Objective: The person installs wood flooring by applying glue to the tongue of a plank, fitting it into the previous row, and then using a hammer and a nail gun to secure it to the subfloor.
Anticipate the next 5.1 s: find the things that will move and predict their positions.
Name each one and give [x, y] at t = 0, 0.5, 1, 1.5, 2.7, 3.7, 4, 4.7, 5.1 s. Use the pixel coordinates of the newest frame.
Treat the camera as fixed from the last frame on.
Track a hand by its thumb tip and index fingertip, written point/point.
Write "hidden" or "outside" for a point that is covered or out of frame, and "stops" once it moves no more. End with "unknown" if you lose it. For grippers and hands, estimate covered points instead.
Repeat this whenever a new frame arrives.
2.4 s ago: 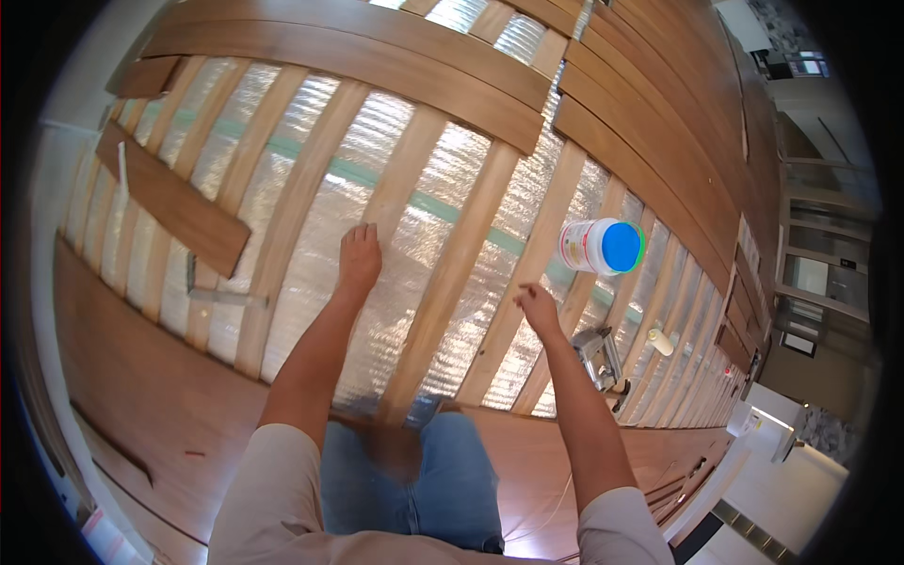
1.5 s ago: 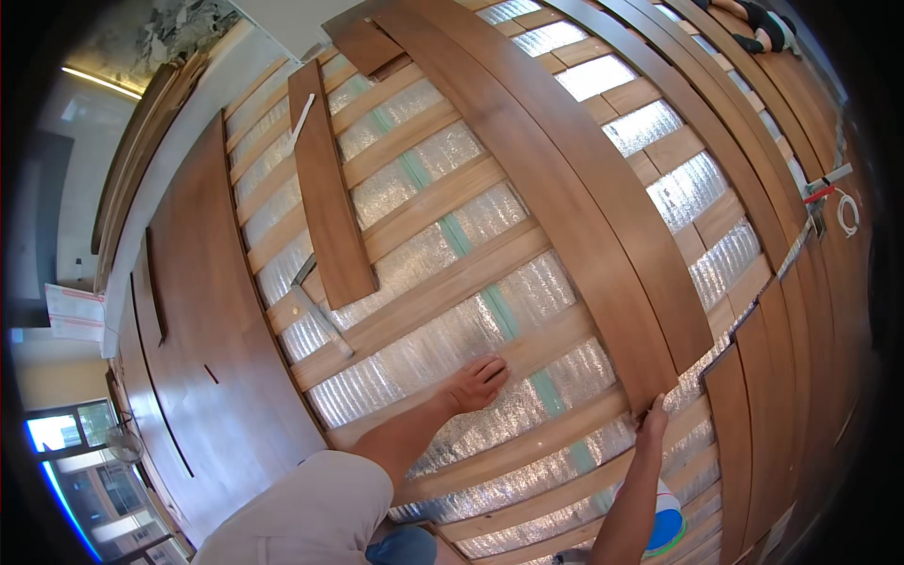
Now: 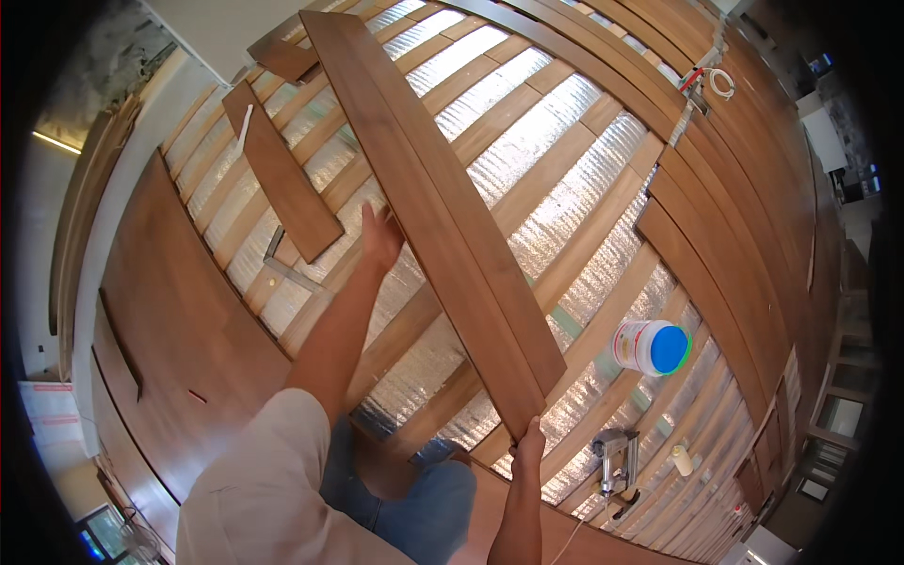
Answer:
long wooden floor plank: [417, 212] [406, 227] [388, 260] [427, 333] [290, 327] [266, 310] [283, 318] [263, 320] [241, 348]
left hand: [370, 204]/[394, 202] [403, 243]/[397, 220] [408, 307]/[398, 287] [435, 347]/[429, 332] [296, 342]/[302, 327] [283, 385]/[287, 387] [293, 444]/[298, 446] [226, 318]/[244, 307] [257, 349]/[256, 341]
right hand: [538, 416]/[521, 425] [527, 443]/[513, 448] [548, 463]/[536, 469] [562, 484]/[548, 495] [484, 523]/[496, 508] [435, 448]/[439, 445] [427, 443]/[433, 443] [393, 519]/[404, 511] [428, 544]/[423, 537]

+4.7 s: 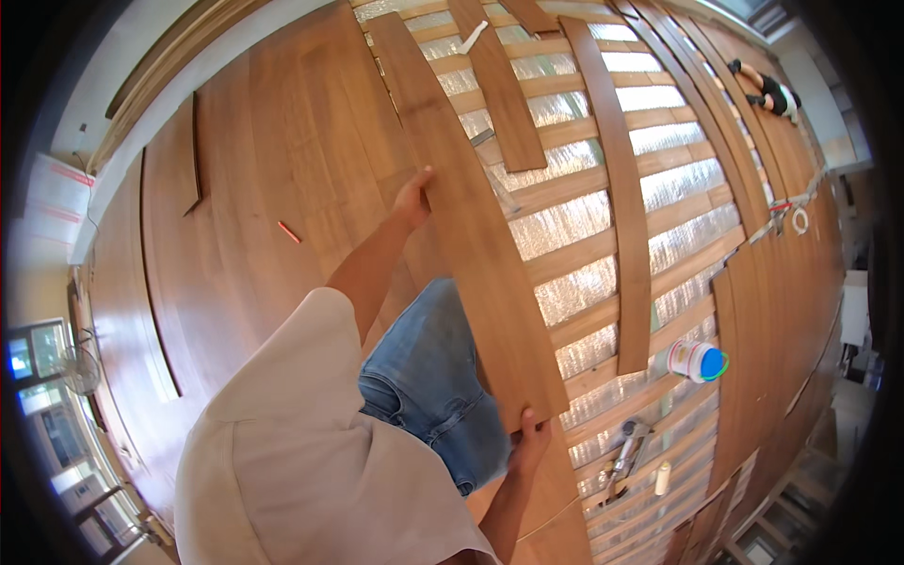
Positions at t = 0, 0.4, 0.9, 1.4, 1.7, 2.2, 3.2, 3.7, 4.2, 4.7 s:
long wooden floor plank: [459, 191] [444, 200] [419, 262] [397, 316] [420, 344] [442, 382] [514, 482] [507, 484] [513, 487] [500, 473]
left hand: [428, 168]/[440, 170] [444, 211]/[438, 205] [405, 305]/[415, 285] [404, 400]/[416, 383] [446, 460]/[475, 436] [357, 222]/[351, 201] [476, 370]/[456, 353] [492, 380]/[471, 363] [498, 405]/[494, 388] [469, 476]/[506, 466]
right hand: [532, 407]/[530, 406] [533, 446]/[519, 442] [541, 537]/[545, 534] [471, 377]/[472, 387] [487, 397]/[484, 402] [502, 435]/[494, 441] [509, 545]/[510, 551] [498, 507]/[501, 491] [508, 509]/[515, 499] [506, 506]/[509, 499]

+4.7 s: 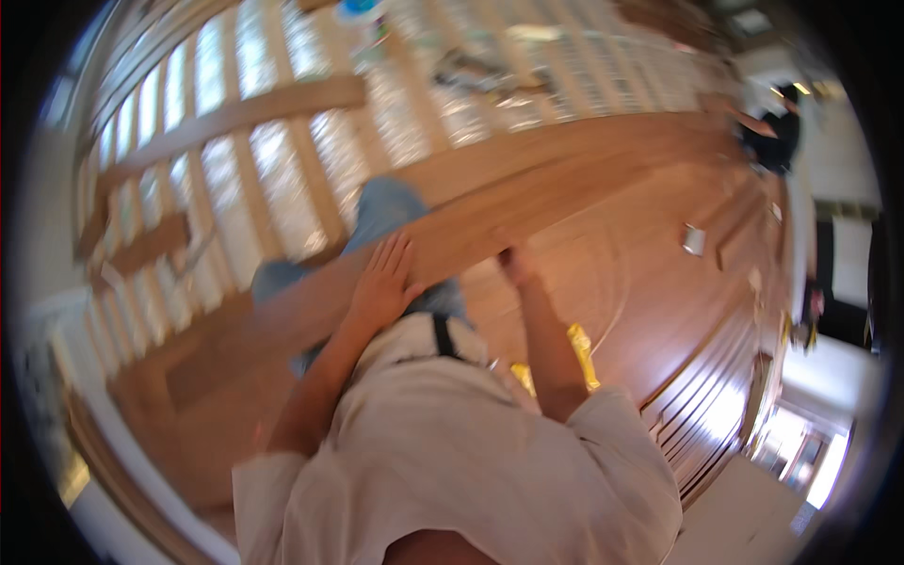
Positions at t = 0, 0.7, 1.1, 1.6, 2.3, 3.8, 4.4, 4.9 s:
long wooden floor plank: [438, 243] [379, 283] [412, 263] [405, 263] [374, 279] [393, 267] [409, 254] [475, 232]
left hand: [423, 285]/[409, 242] [295, 318]/[270, 300] [246, 352]/[225, 338] [237, 342]/[219, 331] [187, 409]/[180, 418] [232, 338]/[231, 337] [192, 324]/[198, 340] [242, 217]/[238, 241]
right hand: [502, 228]/[499, 223] [510, 226]/[502, 220] [511, 227]/[507, 222] [504, 228]/[498, 222] [508, 224]/[501, 216] [514, 216]/[506, 213] [500, 224]/[485, 219] [597, 241]/[581, 219]

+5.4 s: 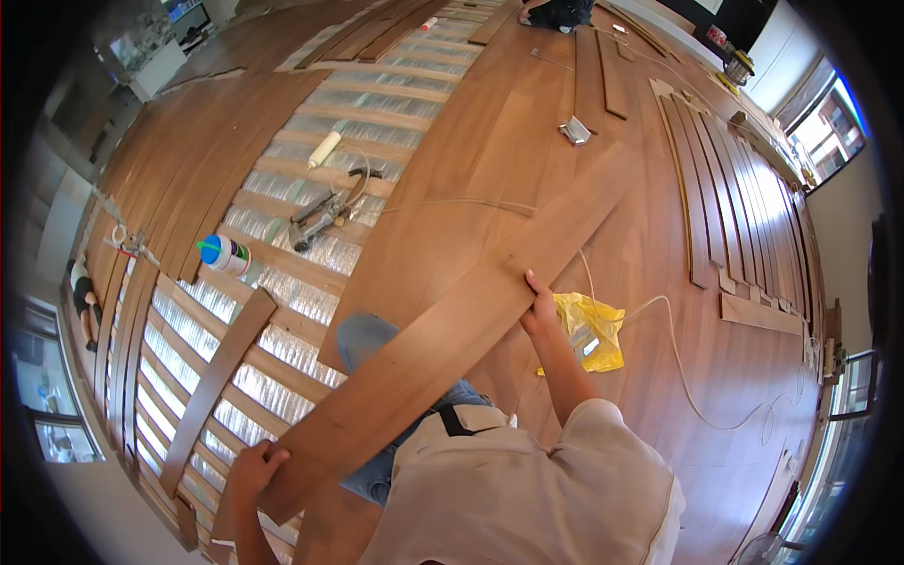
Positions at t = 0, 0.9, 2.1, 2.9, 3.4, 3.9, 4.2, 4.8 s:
long wooden floor plank: [449, 336] [481, 137] [570, 72] [611, 136] [609, 158] [588, 159] stops
left hand: [286, 453]/[271, 455] [363, 327]/[349, 339] [524, 229]/[510, 241] [404, 292]/[398, 297] [342, 329]/[339, 339] [354, 372]/[346, 368] [344, 411]/[344, 404] [362, 474]/[369, 462]
right hand: [527, 273]/[518, 265] [508, 201]/[500, 203] [569, 273]/[538, 272] [607, 320]/[606, 318] [610, 316]/[608, 319] [540, 325]/[535, 329] [498, 312]/[489, 320] [437, 316]/[437, 317]

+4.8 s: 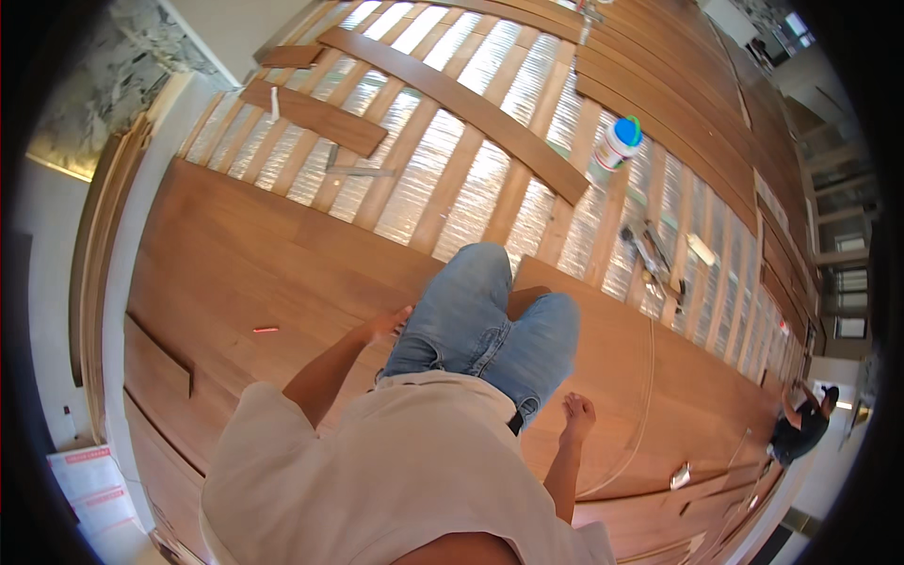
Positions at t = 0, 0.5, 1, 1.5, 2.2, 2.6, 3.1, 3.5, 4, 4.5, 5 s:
long wooden floor plank: [455, 97] [455, 97] [461, 118] [445, 135] [447, 130] [417, 137] [354, 196] [349, 201] [348, 190] [346, 188] [328, 182]
left hand: [411, 310]/[418, 310] [354, 316]/[362, 331] [386, 227]/[384, 234] [412, 132]/[409, 142] [451, 127]/[452, 128] [453, 174]/[449, 168] [355, 202]/[355, 200] [353, 209]/[350, 211] [356, 202]/[354, 202] [358, 210]/[359, 211] [390, 215]/[390, 196]
right hand: [579, 396]/[576, 394] [573, 302]/[571, 305] [569, 195]/[572, 201] [563, 227]/[551, 243] [572, 248]/[566, 257] [610, 280]/[601, 286] [534, 263]/[535, 278] [513, 268]/[520, 277] [522, 250]/[529, 265] [519, 249]/[526, 262] [501, 240]/[507, 230]

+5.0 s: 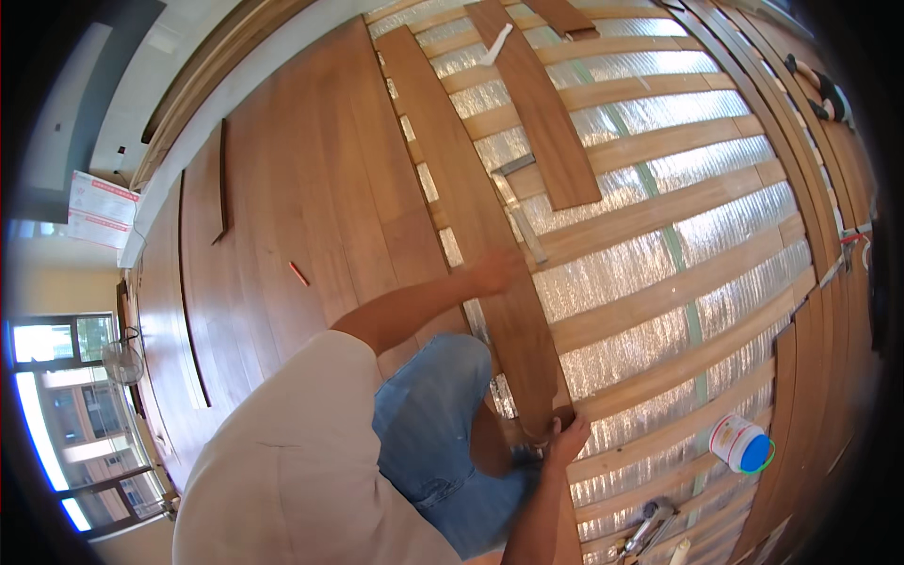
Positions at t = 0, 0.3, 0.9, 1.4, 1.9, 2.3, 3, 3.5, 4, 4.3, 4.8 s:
long wooden floor plank: [469, 198] [468, 204] [500, 305] [508, 302] [508, 302] [508, 302] [508, 302] [508, 302] [508, 302] [508, 302] [449, 154]
cream glue squeeze bottle: [681, 552] [681, 552] [681, 552] [681, 552] [681, 552] [676, 553] [654, 540] [519, 519] [546, 442] [561, 417] [580, 434]
left hand: [504, 285]/[522, 267] [510, 324]/[531, 298] [520, 326]/[532, 309] [535, 311]/[538, 306] [618, 394]/[626, 391] [654, 427]/[658, 428] [663, 435]/[669, 433] [628, 400]/[637, 404] [363, 162]/[372, 156] [344, 177]/[352, 169] [433, 177]/[472, 161]
right hand: [563, 421]/[578, 418] [552, 428]/[572, 422] [568, 522]/[565, 522] [676, 459]/[676, 459] [660, 556]/[656, 552] [681, 553]/[672, 551] [635, 557]/[648, 529] [501, 533]/[518, 512] [539, 464]/[560, 438] [555, 438]/[577, 409] [601, 445]/[599, 425]

